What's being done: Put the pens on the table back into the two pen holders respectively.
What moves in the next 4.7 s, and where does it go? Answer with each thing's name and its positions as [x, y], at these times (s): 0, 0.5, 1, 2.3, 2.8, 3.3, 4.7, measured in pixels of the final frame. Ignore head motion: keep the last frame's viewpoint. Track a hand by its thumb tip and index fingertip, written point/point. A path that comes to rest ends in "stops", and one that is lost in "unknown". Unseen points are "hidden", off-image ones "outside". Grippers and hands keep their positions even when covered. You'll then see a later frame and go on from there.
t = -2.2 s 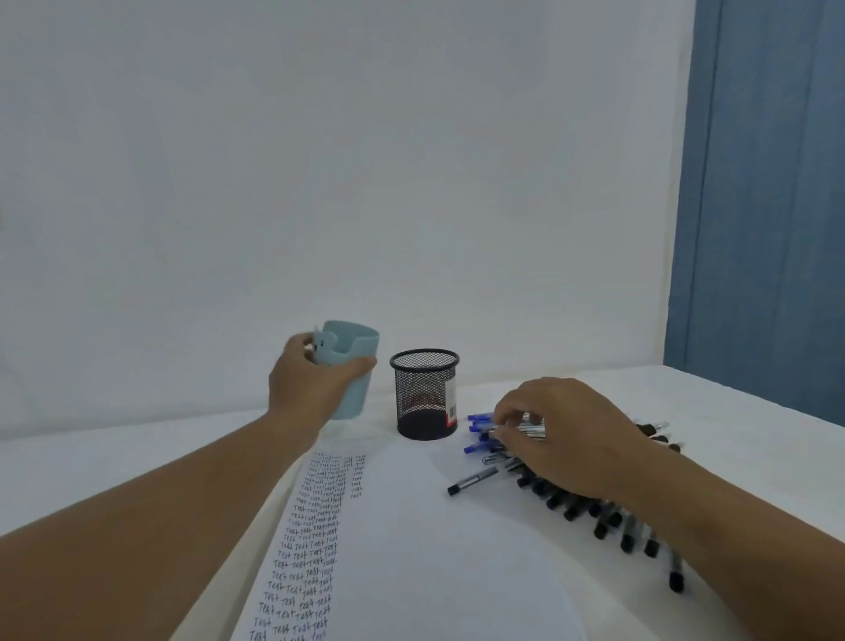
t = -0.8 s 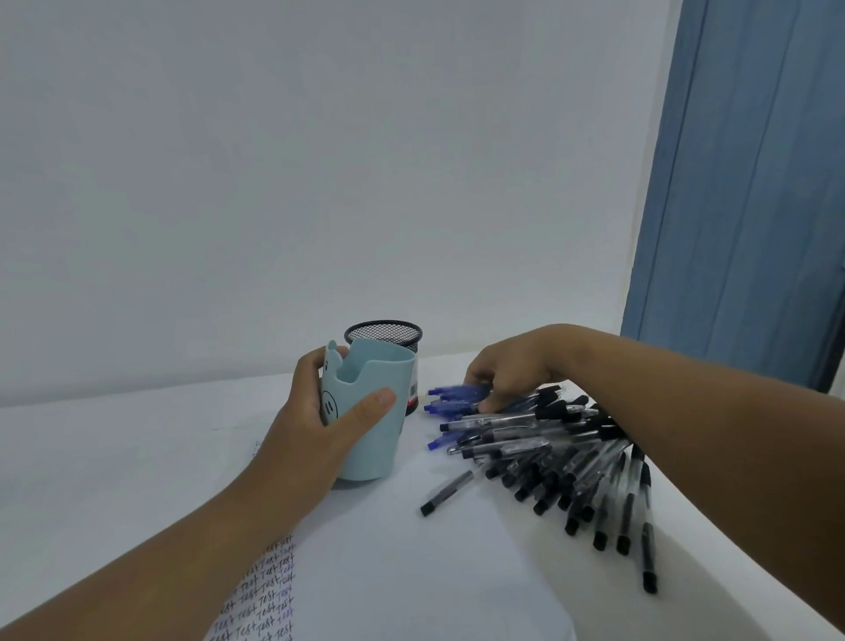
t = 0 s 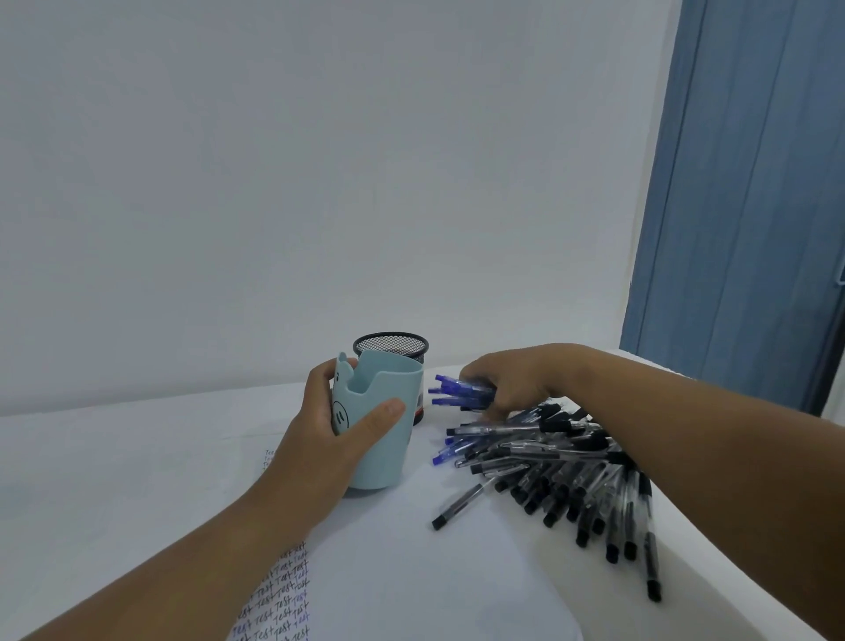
light blue bear pen holder: [378, 420] [376, 420] [376, 415] [365, 409] [355, 408] stops
bunch of blue pens: [475, 393] [472, 370] [481, 285] [409, 359] [386, 355] stops
bunch of blue pens: [482, 435] [482, 435] [482, 435] [482, 435] [482, 435] [482, 435] [454, 436]
left hand: [400, 395]/[362, 355] [392, 400]/[363, 356] [405, 411]/[356, 351] [410, 415]/[355, 354] [396, 402]/[339, 352] stops
right hand: [478, 427]/[479, 407] [459, 393]/[472, 402] [450, 266]/[448, 277] [388, 320]/[389, 299] [458, 398]/[440, 403] [471, 377]/[463, 383] [447, 448]/[439, 433]

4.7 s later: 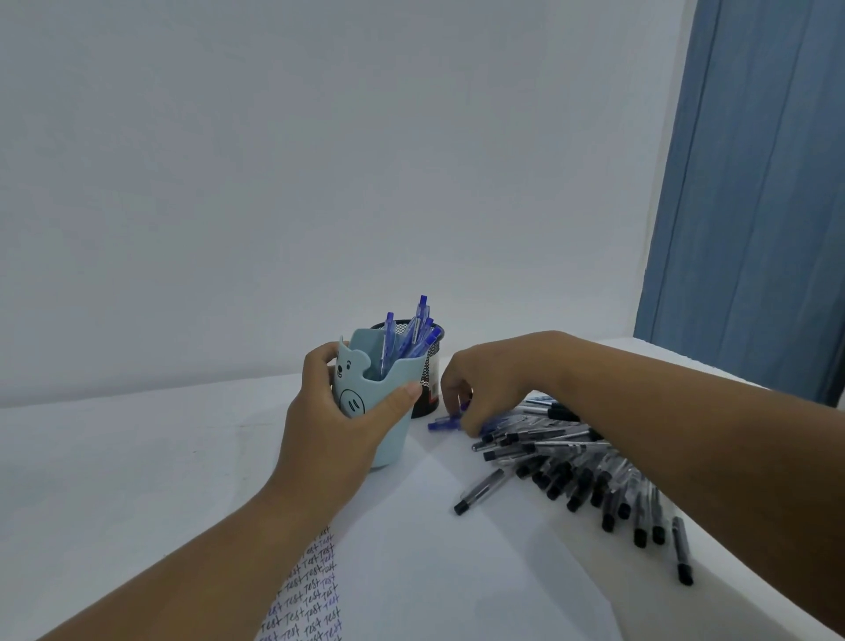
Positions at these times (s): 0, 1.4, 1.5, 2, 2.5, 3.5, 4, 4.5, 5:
light blue bear pen holder: [376, 398] [374, 396] [373, 396] [352, 383] [364, 386] [365, 376] [340, 378] [339, 378] [368, 385]
bunch of blue pens: [407, 342] [404, 336] [403, 336] [377, 320] [393, 336] [400, 345] [372, 339] [370, 340] [406, 353]
bunch of blue pens: [478, 420] [491, 310] [493, 306] [469, 297] [479, 287] [416, 325] [386, 334] [383, 335] [423, 353]
blue pen: hidden [483, 360] [474, 387] [427, 447] [427, 447] [427, 447] [427, 447] [443, 374] [507, 256]
black pen: hidden [538, 373] [538, 374] [409, 585] stops
left hand: [417, 389]/[362, 342] [411, 382]/[352, 337] [410, 382]/[351, 336] [394, 371]/[327, 327] [412, 383]/[348, 339] [421, 382]/[353, 333] [394, 373]/[322, 335] [389, 372]/[318, 338] [420, 394]/[356, 342]
right hand: [465, 435]/[456, 421] [480, 287]/[475, 275] [490, 275]/[488, 261] [459, 276]/[466, 261] [482, 263]/[491, 252] [412, 306]/[411, 269] [460, 393]/[446, 398] [476, 341]/[449, 348] [467, 277]/[458, 289]

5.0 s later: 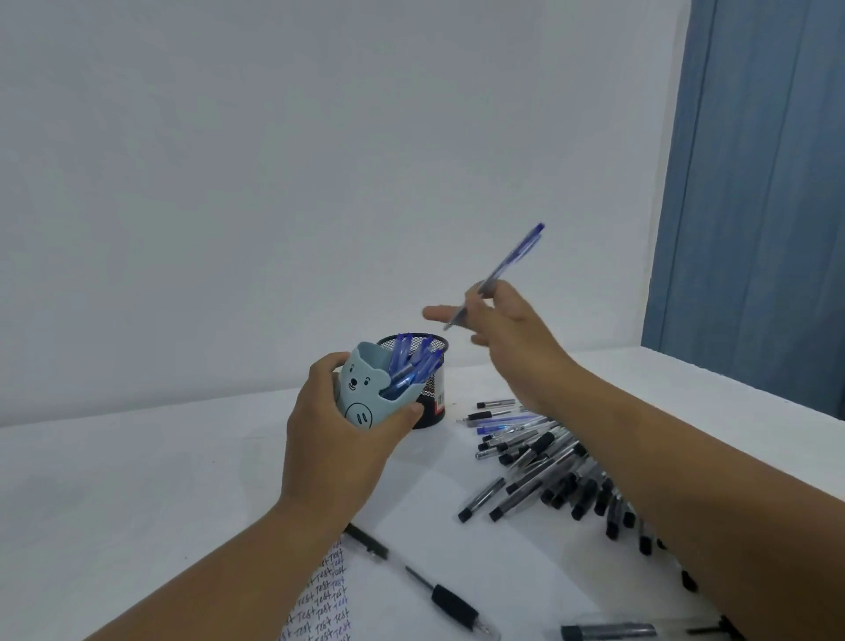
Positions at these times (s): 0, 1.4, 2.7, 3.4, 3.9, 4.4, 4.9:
light blue bear pen holder: [374, 397] [370, 399] [375, 390] [316, 391] [324, 397] stops
black mesh pen holder: [422, 386] [422, 386] [422, 386] [422, 386] [422, 386] [422, 386] [466, 393]
bunch of blue pens: [409, 366] [406, 365] [410, 363] [318, 349] stops
blue pen: [510, 427] [493, 427] [415, 350] hidden hidden hidden hidden
left hand: [424, 405]/[362, 356] [419, 398]/[355, 355] [430, 396]/[366, 347] [356, 425]/[313, 367] [345, 397]/[248, 343] [469, 399]/[430, 321] [466, 385]/[435, 372]
right hand: [466, 292]/[459, 303] [494, 424]/[479, 417] [425, 327]/[405, 326] [422, 401]/[418, 405] [437, 325]/[435, 338] [500, 384]/[500, 400] [545, 396]/[543, 410]

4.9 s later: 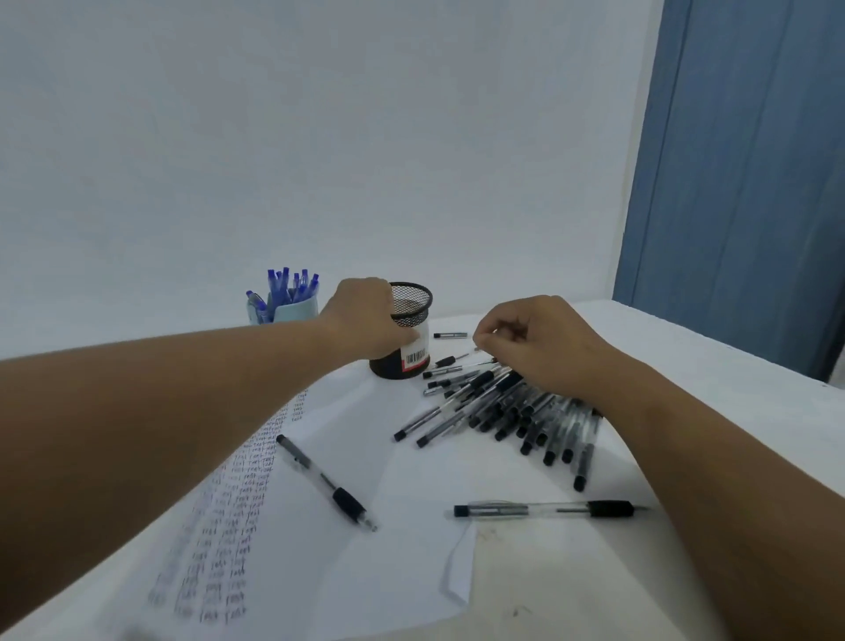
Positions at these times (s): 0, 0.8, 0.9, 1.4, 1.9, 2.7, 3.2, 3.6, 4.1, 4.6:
black mesh pen holder: [401, 330] [191, 358] [200, 364] [294, 420] [375, 350] [366, 333] [367, 333] [364, 331] stops
black pen: [325, 480] [326, 469] [347, 438] [540, 481] [516, 204] [404, 300] [402, 297] [400, 298] [387, 296] [387, 293]
black pen: [549, 510] [549, 510] [549, 510] [532, 508] [537, 215] [404, 314] [400, 313] [401, 316] hidden hidden
black pen: [459, 355] [459, 355] [459, 355] [459, 355] [459, 355] [459, 355] [456, 349] [425, 234] [392, 306] hidden
black pen: [462, 336] [462, 336] [462, 336] [462, 336] [462, 336] [462, 336] [462, 331] [439, 203] [376, 182] [351, 290]
left hand: [417, 329]/[388, 317] [246, 352]/[167, 275] [261, 360]/[180, 282] [352, 450]/[314, 320] [412, 383]/[382, 273] [395, 342]/[347, 282] stops
right hand: [481, 336]/[478, 348] [329, 459]/[342, 461] [351, 431]/[375, 436] [524, 519]/[519, 496] [517, 189]/[519, 165] [472, 360]/[454, 321] [464, 354]/[460, 345] [443, 234]/[424, 232] [384, 175]/[376, 150] [396, 269]/[400, 261]

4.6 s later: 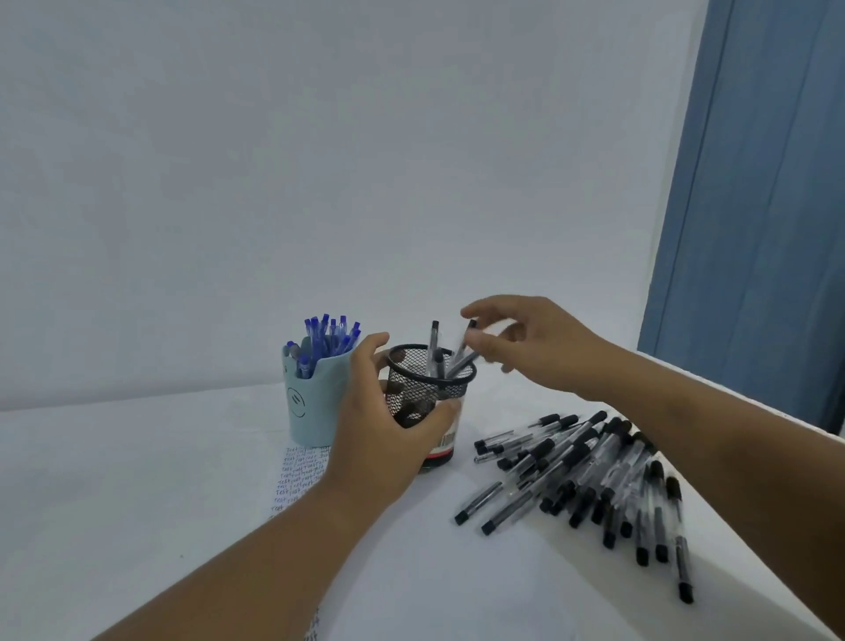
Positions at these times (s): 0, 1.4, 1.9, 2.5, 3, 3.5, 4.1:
black mesh pen holder: [425, 403] [424, 401] [421, 404] [418, 407] [420, 408] [463, 407] [447, 404]
black pen: [457, 357] [469, 364] [468, 361] [465, 364] [472, 367] hidden hidden
small bunch of black pens: [508, 485] [508, 485] [504, 488] [515, 481] [549, 338] [547, 342] [495, 380]
left hand: [452, 407]/[397, 340] [459, 414]/[411, 354] [454, 410]/[407, 351] [452, 410]/[403, 352] [457, 417]/[411, 355] [504, 441]/[465, 354] [488, 429]/[446, 355]
right hand: [462, 329]/[456, 316] [522, 366]/[507, 342] [497, 491]/[494, 485] [511, 519]/[502, 485] [538, 346]/[526, 347] [547, 316]/[525, 319] [517, 333]/[493, 320]

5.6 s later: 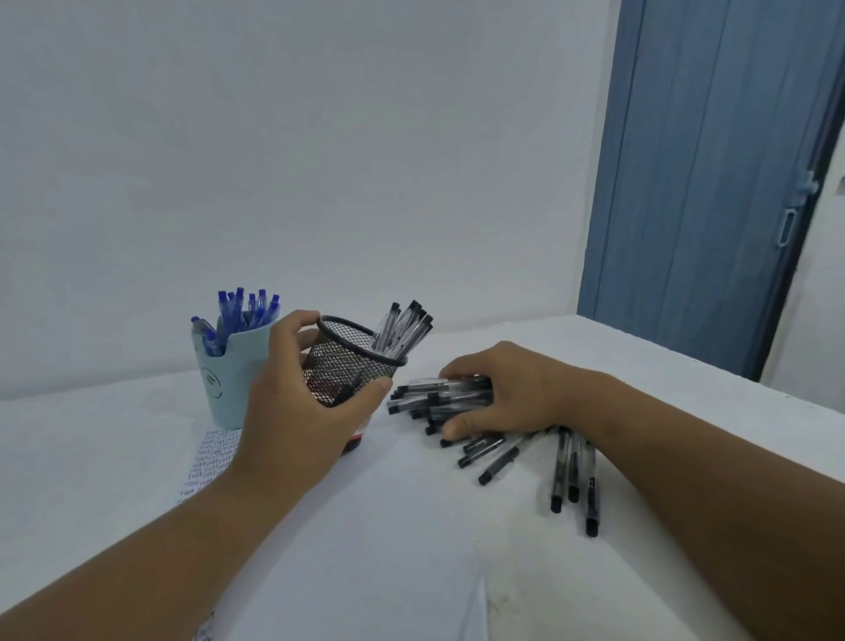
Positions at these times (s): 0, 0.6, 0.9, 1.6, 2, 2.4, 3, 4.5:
black mesh pen holder: [343, 378] [330, 377] [325, 376] [319, 372] [311, 372] [309, 373] [374, 367] [372, 377]
small bunch of black pens: [393, 341] [377, 330] [371, 328] [363, 321] [350, 314] [344, 314] hidden hidden
large bunch of black pens: [465, 397] [453, 383] [449, 386] [504, 291] [427, 337] [392, 382] [450, 270] [400, 325]
left hand: [386, 383]/[330, 320] [369, 372]/[303, 314] [362, 367]/[295, 316] [357, 360]/[287, 314] [342, 352]/[275, 312] [344, 358]/[276, 313] [422, 396]/[359, 316] [420, 405]/[365, 321]
right hand: [441, 431]/[441, 395] [422, 405]/[453, 387] [428, 419]/[458, 396] [469, 297]/[472, 293] [404, 302]/[410, 298] [363, 355]/[374, 349] [440, 224]/[438, 241] [370, 300]/[426, 255]

